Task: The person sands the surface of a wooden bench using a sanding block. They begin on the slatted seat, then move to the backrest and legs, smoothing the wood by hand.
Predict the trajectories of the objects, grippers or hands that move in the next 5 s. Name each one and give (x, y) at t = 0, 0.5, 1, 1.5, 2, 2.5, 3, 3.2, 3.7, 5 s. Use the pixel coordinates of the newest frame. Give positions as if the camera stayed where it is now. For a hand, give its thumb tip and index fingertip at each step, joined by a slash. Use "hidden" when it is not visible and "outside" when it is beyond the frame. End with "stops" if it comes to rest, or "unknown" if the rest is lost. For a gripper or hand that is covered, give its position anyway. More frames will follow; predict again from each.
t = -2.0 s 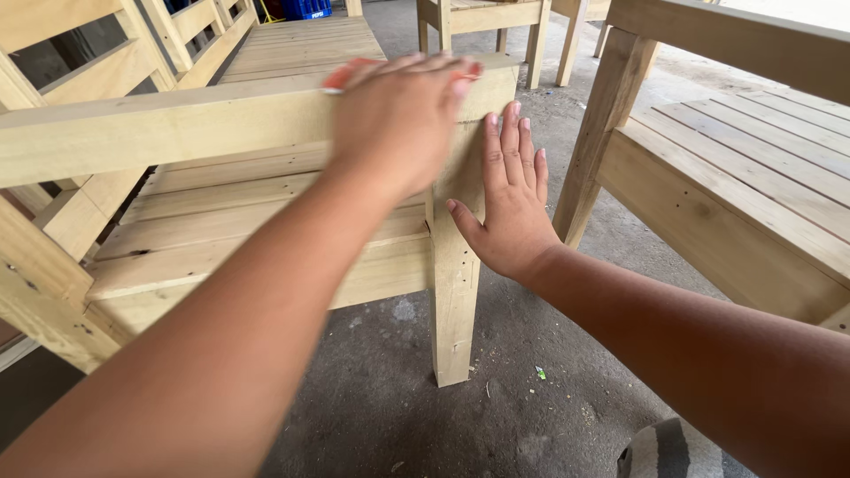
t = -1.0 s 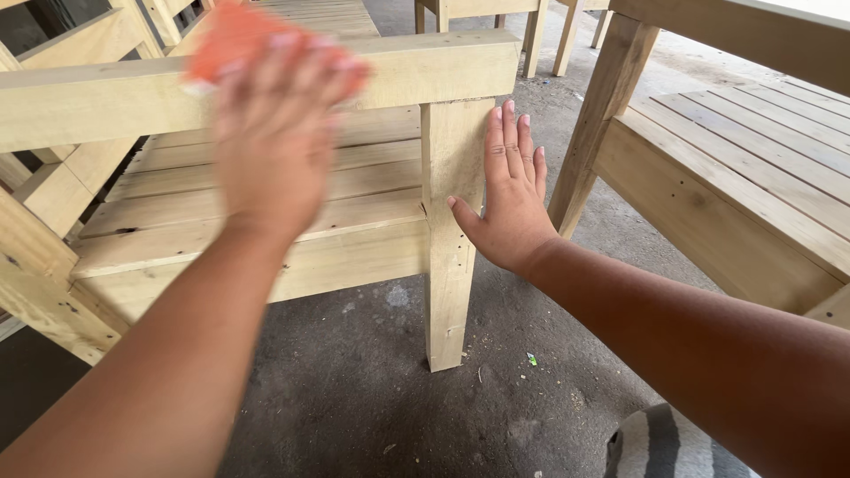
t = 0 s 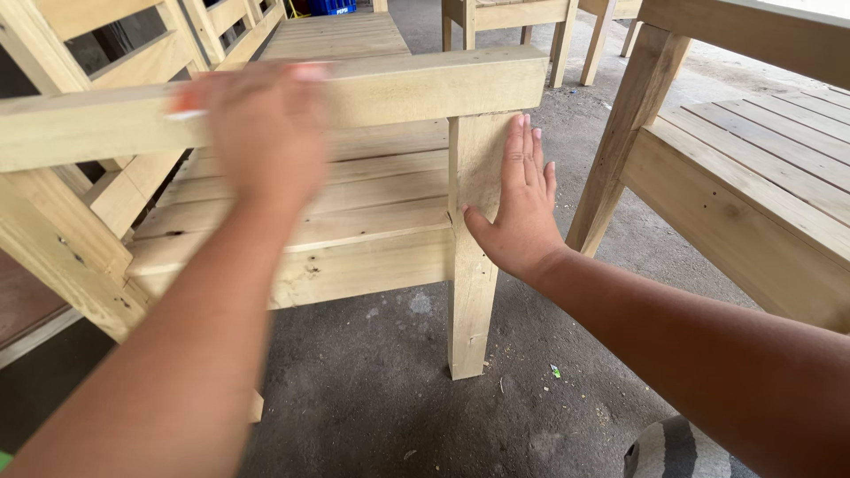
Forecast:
orange sanding block: (246, 88) (451, 52) (511, 39) (84, 87) (289, 70) (105, 111) (99, 204) (155, 292) (244, 276) hidden
left hand: (299, 70)/(300, 75) (484, 40)/(497, 58) (524, 39)/(521, 63) (85, 71)/(99, 106) (304, 74)/(303, 92) (166, 105)/(161, 74) (172, 217)/(166, 172) (194, 293)/(189, 262) (285, 273)/(299, 262) unknown
right hand: (470, 210)/(521, 119) (471, 183)/(531, 83) (468, 186)/(527, 80) (450, 168)/(541, 78) (447, 185)/(512, 80) (427, 233)/(459, 133) (438, 277)/(444, 192) (439, 309)/(431, 234) (422, 324)/(415, 248) (468, 231)/(487, 224)

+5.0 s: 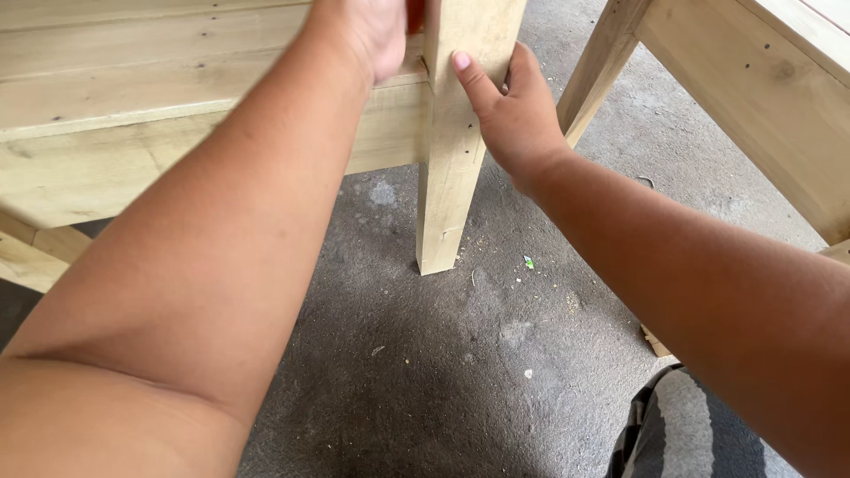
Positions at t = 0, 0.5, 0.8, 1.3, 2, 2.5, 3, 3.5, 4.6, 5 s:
orange sanding block: hidden hidden hidden (425, 34) (408, 48) (432, 127) (447, 51) (492, 148) (529, 75) (521, 86)
right hand: (456, 63)/(481, 61) (472, 68)/(482, 34) (471, 95)/(486, 42) (475, 119)/(488, 69) (490, 127)/(509, 55) (488, 135)/(478, 139) (520, 120)/(494, 128) (532, 153)/(499, 148) (551, 43)/(510, 74) (541, 40)/(506, 72)

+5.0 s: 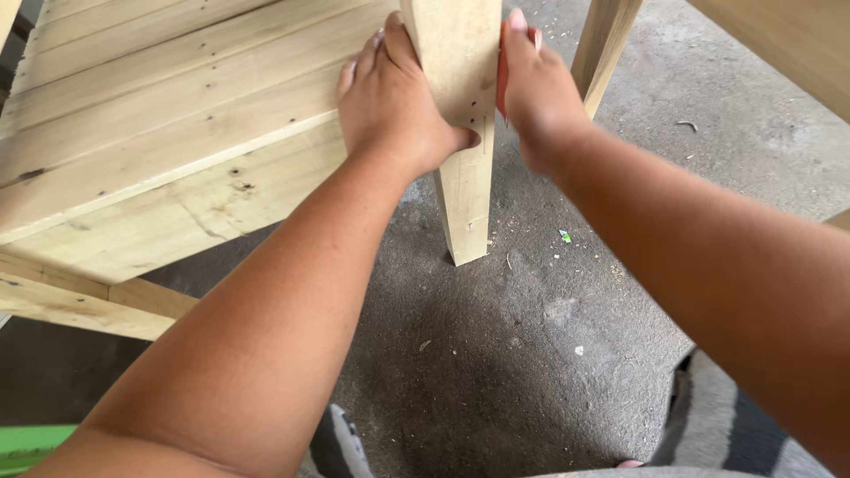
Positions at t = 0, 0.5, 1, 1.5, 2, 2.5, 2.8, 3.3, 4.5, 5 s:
orange sanding block: (506, 73) (506, 83) (502, 72) (523, 76) (509, 93) (519, 59) (515, 70) hidden (490, 81) (496, 75)
left hand: (481, 149)/(393, 16) (461, 143)/(370, 13) (471, 125)/(388, 22) (501, 149)/(456, 94) (512, 183)/(477, 118) (517, 192)/(480, 130) (492, 178)/(448, 116) (456, 109)/(403, 40) (455, 121)/(408, 47) (454, 120)/(410, 44)
right hand: (516, 21)/(488, 60) (514, 27)/(495, 55) (513, 37)/(478, 57) (521, 69)/(495, 69) (524, 91)/(491, 78) (519, 29)/(488, 45) (525, 50)/(495, 54) (504, 44)/(481, 65) (495, 30)/(478, 45) (508, 26)/(489, 43)

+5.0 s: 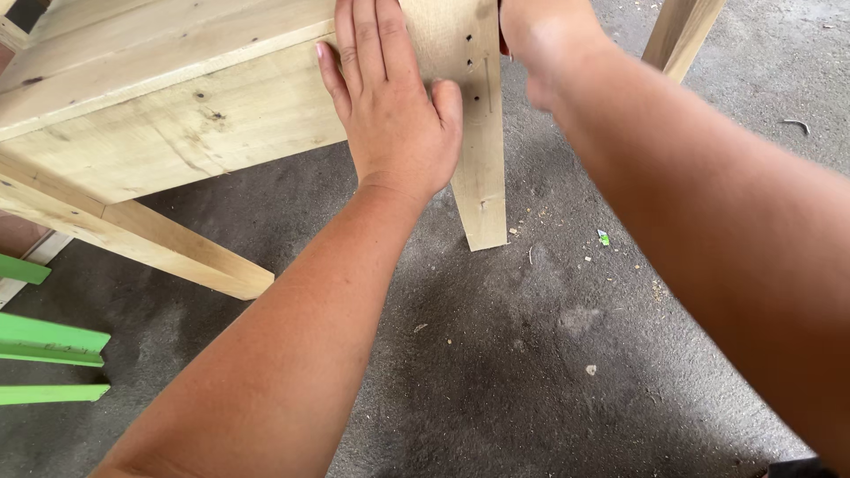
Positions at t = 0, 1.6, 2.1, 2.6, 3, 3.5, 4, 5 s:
orange sanding block: (503, 40) (524, 21) (535, 15) hidden hidden hidden (529, 18) hidden
right hand: outside outside (515, 1)/(487, 5) (511, 7)/(504, 36) (503, 7)/(495, 27) (501, 9)/(494, 15) outside/(495, 13) outside

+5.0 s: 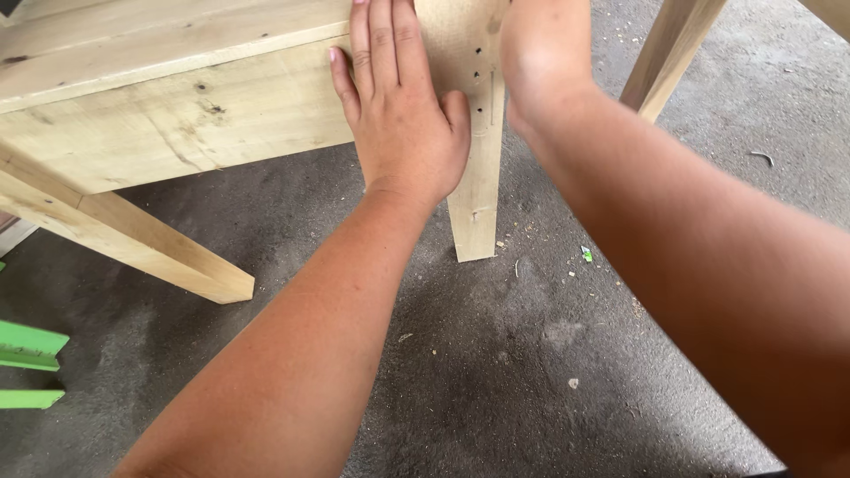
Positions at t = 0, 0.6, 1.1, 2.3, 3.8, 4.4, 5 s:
orange sanding block: hidden (529, 12) hidden hidden (531, 28) (516, 40) (517, 48)
right hand: outside outside/(508, 6) outside outside outside/(544, 3) outside/(510, 42) outside/(516, 38)

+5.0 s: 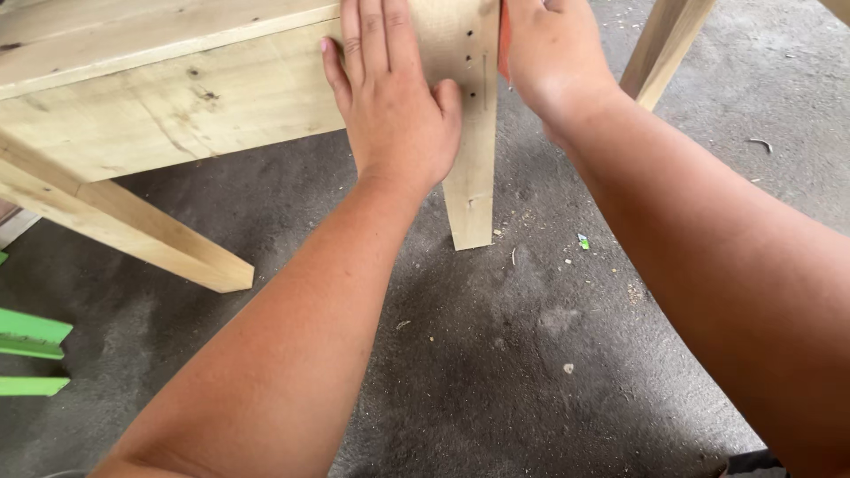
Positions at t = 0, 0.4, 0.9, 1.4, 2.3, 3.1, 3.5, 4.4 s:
orange sanding block: (507, 40) (512, 24) (511, 27) (510, 30) (518, 35) hidden hidden outside
left hand: (433, 85)/outside (434, 90)/outside (440, 89)/outside (441, 89)/outside (439, 91)/outside (438, 91)/outside (438, 93)/outside outside
right hand: outside/(506, 30) (519, 18)/(509, 46) (521, 3)/(495, 29) (524, 8)/(499, 28) (531, 23)/(504, 17) outside/(480, 9) outside outside

